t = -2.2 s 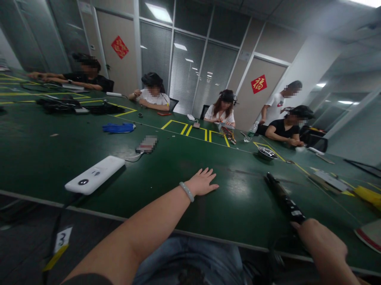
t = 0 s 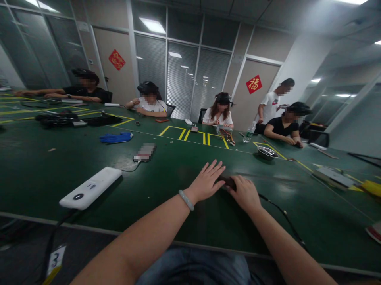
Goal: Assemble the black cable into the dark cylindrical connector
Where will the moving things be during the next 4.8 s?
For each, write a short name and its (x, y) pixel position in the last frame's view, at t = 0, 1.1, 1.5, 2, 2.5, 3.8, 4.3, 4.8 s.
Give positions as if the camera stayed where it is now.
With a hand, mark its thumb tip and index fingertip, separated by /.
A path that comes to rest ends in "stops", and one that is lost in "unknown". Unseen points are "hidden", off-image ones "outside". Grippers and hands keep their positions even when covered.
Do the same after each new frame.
dark cylindrical electric screwdriver: (231, 183) (202, 183) stops
black cable: (285, 215) (268, 239) (259, 233) (256, 223) (260, 228) (262, 233) stops
left hand: (225, 183)/(226, 168) (228, 193)/(231, 188) (228, 191)/(229, 187) (228, 189)/(228, 186) stops
right hand: (229, 186)/(230, 179) (243, 207)/(244, 204) (235, 204)/(237, 207) (237, 185)/(236, 183) (236, 190)/(235, 189) (235, 189)/(234, 188) stops

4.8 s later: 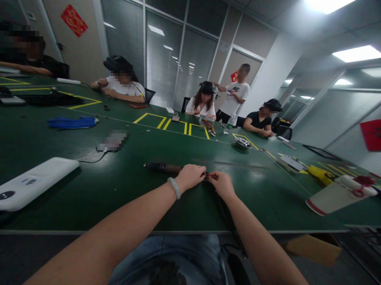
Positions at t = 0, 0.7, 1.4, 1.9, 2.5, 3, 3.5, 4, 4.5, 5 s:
dark cylindrical electric screwdriver: (176, 169) (175, 170) (174, 168) (248, 176) (261, 180) (261, 180) (261, 180) (260, 180) (244, 171) (166, 165)
black cable: (226, 214) (225, 212) (220, 206) (254, 212) (289, 213) (289, 213) (289, 213) (290, 218) (281, 214) (213, 188)
left hand: (205, 176)/(203, 174) (205, 176)/(203, 174) (195, 182)/(205, 170) (195, 181)/(196, 167) (195, 179)/(193, 168) (195, 185)/(200, 173) (197, 186)/(200, 172) (197, 187)/(199, 173) (199, 182)/(199, 162) (196, 170)/(199, 157)
right hand: (209, 176)/(208, 176) (209, 176)/(206, 176) (209, 173)/(208, 173) (268, 197)/(269, 202) (247, 185)/(256, 181) (190, 181)/(185, 169) (202, 176)/(203, 163) (258, 182)/(268, 186) (242, 174)/(248, 173) (186, 173)/(184, 164)

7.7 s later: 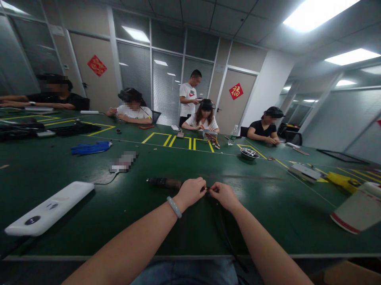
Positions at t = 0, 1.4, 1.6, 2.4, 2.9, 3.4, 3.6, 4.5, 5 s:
dark cylindrical electric screwdriver: (177, 185) (176, 184) (176, 183) (252, 192) (254, 193) (254, 193) (249, 188) (183, 187) (174, 188)
black cable: (224, 226) (221, 225) (220, 223) (276, 256) (292, 226) (292, 226) (292, 226) (243, 210) (218, 207)
left hand: (206, 191)/(204, 190) (208, 193)/(207, 187) (204, 191)/(206, 188) (204, 200)/(203, 186) (199, 202)/(206, 189) (203, 199)/(205, 186) (203, 198)/(205, 186) (213, 196)/(216, 177) (208, 194)/(210, 180)
right hand: (211, 192)/(211, 193) (209, 189)/(207, 189) (213, 187)/(212, 187) (269, 209)/(275, 212) (187, 197)/(182, 186) (232, 179)/(242, 169) (246, 188)/(258, 188) (200, 192)/(197, 184) (211, 201)/(213, 189)

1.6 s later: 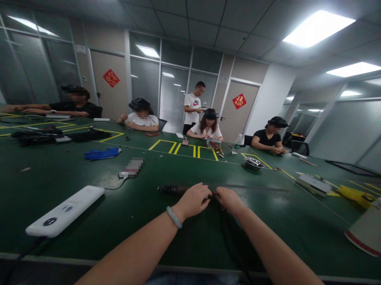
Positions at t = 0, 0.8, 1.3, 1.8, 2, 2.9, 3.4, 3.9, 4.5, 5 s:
dark cylindrical electric screwdriver: (184, 191) (259, 203) (261, 203) (261, 203) (255, 198) (191, 195) (185, 195) (186, 197) (191, 196) (193, 197)
black cable: (227, 234) (287, 275) (302, 241) (302, 241) (303, 241) (250, 221) (226, 217) (227, 240) (231, 238) (241, 243)
left hand: (210, 200)/(212, 197) (210, 209)/(209, 195) (204, 211)/(211, 198) (209, 208)/(210, 195) (210, 208)/(210, 195) (219, 206)/(222, 186) (214, 203)/(216, 189) (213, 207)/(214, 202) (217, 203)/(215, 198) (217, 203)/(217, 201)
right hand: (219, 196)/(218, 196) (277, 222)/(283, 226) (193, 205)/(189, 194) (238, 188)/(247, 179) (252, 198)/(265, 199) (205, 201)/(203, 193) (217, 211)/(219, 198) (216, 206)/(217, 209) (223, 198)/(222, 198) (226, 203)/(225, 202)

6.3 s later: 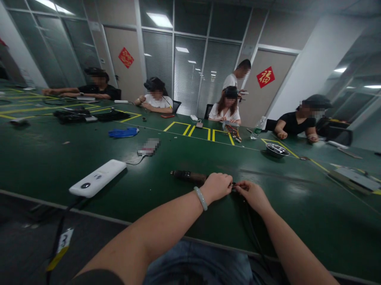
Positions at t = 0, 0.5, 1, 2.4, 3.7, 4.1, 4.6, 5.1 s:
dark cylindrical electric screwdriver: (201, 178) (202, 178) (202, 178) (202, 179) (201, 178) (206, 178) (302, 197) (303, 197)
black cable: (251, 226) (255, 229) (255, 227) (258, 234) (253, 227) (254, 227) (320, 251) (369, 251)
left hand: (232, 187)/(230, 185) (233, 187)/(230, 184) (233, 187)/(230, 185) (232, 186)/(230, 185) (232, 188)/(231, 183) (233, 191)/(238, 183) (227, 188)/(225, 174) (226, 188)/(223, 175)
right hand: (236, 188)/(236, 187) (236, 188)/(236, 187) (237, 187)/(237, 187) (237, 187)/(237, 188) (237, 185)/(234, 185) (247, 186)/(245, 187) (340, 232)/(337, 235) (252, 188)/(255, 176)

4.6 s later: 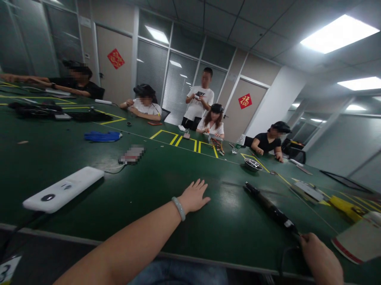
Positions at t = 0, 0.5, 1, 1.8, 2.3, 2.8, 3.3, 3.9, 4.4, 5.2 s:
dark cylindrical electric screwdriver: (271, 207) (271, 207) (271, 207) (266, 202) (203, 187) (185, 184) (188, 186) (190, 186) stops
black cable: (284, 255) (314, 250) (314, 250) (314, 247) (264, 226) (233, 203) (237, 225) (230, 231) (232, 231) (235, 235)
left hand: (211, 199)/(209, 186) (210, 200)/(207, 187) (207, 202)/(209, 188) (211, 201)/(209, 187) (217, 192)/(219, 176) (211, 186)/(216, 177) (213, 198)/(215, 193) stops
right hand: (298, 237)/(296, 240) (232, 199)/(235, 188) (204, 196)/(202, 182) (263, 202)/(269, 206) (209, 191)/(206, 185) (201, 192)/(198, 181) (220, 208)/(223, 212) (215, 195)/(216, 199) (220, 197)/(220, 197) (221, 198)/(219, 199)

